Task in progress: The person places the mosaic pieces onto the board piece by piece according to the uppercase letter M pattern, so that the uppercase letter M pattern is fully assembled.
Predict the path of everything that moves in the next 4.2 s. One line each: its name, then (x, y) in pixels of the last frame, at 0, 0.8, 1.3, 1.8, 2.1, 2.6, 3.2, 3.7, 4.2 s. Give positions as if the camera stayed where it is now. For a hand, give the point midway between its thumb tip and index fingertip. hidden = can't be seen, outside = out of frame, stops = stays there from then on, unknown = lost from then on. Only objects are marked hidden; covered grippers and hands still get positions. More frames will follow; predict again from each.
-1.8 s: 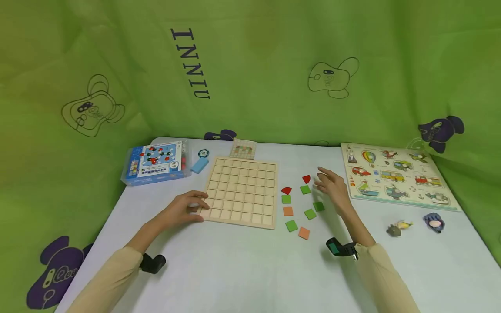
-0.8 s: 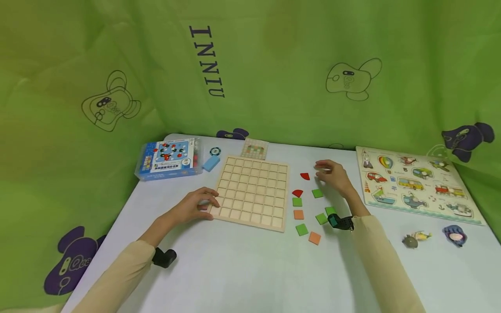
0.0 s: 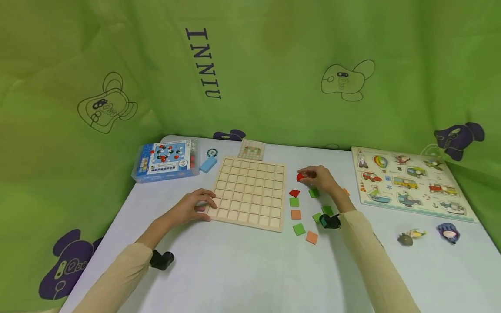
red quarter-circle tile: (300, 177) (293, 174) (266, 178) (250, 177) (245, 176) (235, 177) stops
right hand: (300, 177) (293, 175) (265, 177) (249, 178) (244, 178) (234, 177) (232, 177) (233, 177) (276, 180)

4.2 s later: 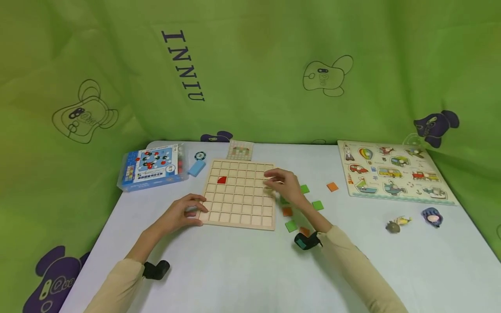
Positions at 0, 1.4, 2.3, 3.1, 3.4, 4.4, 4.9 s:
green square tile: (305, 189) (303, 187) (278, 186) (234, 181) stops
right hand: (265, 180) (308, 186) (280, 186) (235, 181) (240, 180) (320, 207) (321, 206)

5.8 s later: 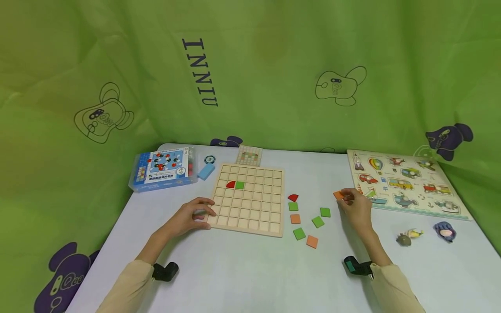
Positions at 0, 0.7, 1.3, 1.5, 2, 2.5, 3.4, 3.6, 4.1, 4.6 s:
orange square tile: (339, 196) (324, 183) (322, 181) (322, 180) (274, 184) (253, 185) (249, 186) stops
green square tile: (325, 212) (325, 212) (325, 212) (325, 212) (325, 212) (325, 212) (325, 212) (325, 212) (300, 195) (261, 187)
right hand: (341, 197) (326, 184) (326, 182) (325, 181) (277, 184) (253, 183) (314, 202) (329, 214) (303, 196) (262, 187)

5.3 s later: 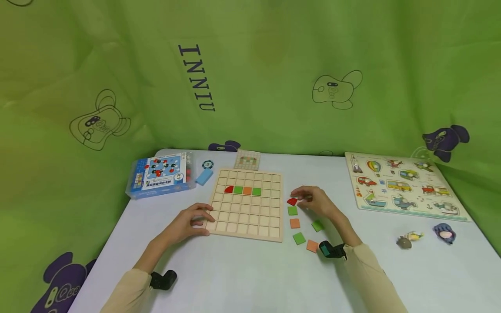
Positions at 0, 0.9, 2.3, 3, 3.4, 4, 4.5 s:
red quarter-circle tile: (292, 202) (277, 190) (266, 192) stops
green square tile: (318, 226) (318, 226) (316, 223) (256, 200) (231, 197) stops
right hand: (294, 200) (278, 192) (320, 224) (259, 201) (232, 198) (242, 201) (294, 221)

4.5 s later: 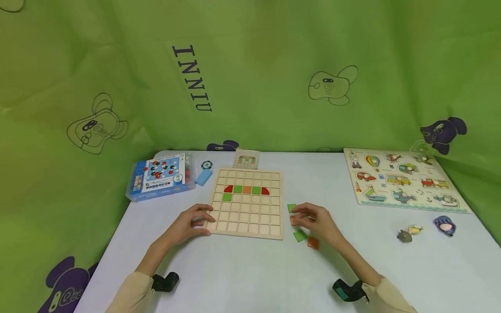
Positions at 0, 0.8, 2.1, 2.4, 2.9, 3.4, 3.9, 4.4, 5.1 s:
orange square tile: (313, 243) (309, 228) (225, 206) stops
green square tile: (292, 208) (292, 208) (292, 208) (292, 207) (291, 207) (274, 200) (250, 198) (248, 198) (246, 198)
right hand: (293, 218) (309, 229) (232, 205) (277, 208) (294, 207) (276, 200) (252, 198) (235, 202) (297, 217)

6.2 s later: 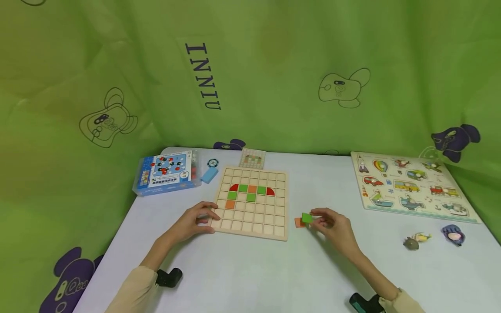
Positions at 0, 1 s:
green square tile: (308, 218) (271, 200)
right hand: (311, 220) (286, 207)

